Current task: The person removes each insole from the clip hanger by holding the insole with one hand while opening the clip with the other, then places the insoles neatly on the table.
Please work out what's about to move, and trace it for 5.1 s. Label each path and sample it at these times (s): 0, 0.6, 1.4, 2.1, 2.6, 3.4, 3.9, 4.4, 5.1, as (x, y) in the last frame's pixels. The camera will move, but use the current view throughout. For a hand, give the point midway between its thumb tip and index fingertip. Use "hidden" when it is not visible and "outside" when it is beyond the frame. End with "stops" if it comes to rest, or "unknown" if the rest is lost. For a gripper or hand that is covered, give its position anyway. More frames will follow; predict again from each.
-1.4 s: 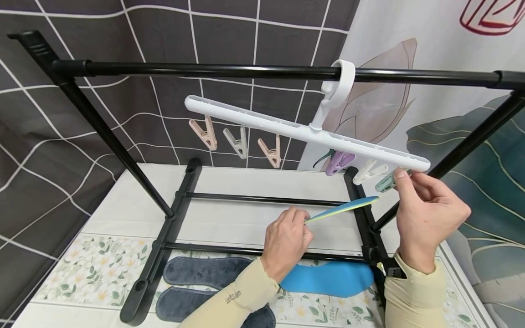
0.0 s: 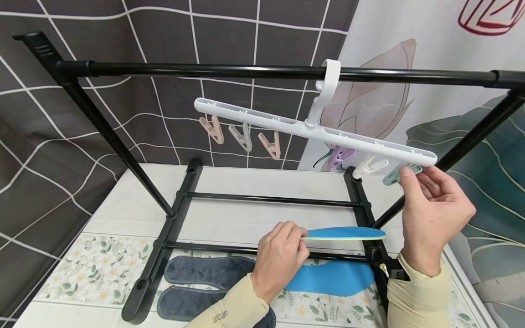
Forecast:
blue insole with yellow-green edge: (340, 234) (339, 243) (341, 259) (340, 274) (335, 281) (327, 297) (323, 309) (318, 309) (316, 308)
left hand: (307, 238) (306, 249) (305, 261) (309, 273) (309, 280) (318, 301) (325, 318) outside outside
right hand: (420, 166) (423, 163) (427, 188) (375, 203) (384, 196) (367, 201) (363, 196) (346, 196) (334, 189)

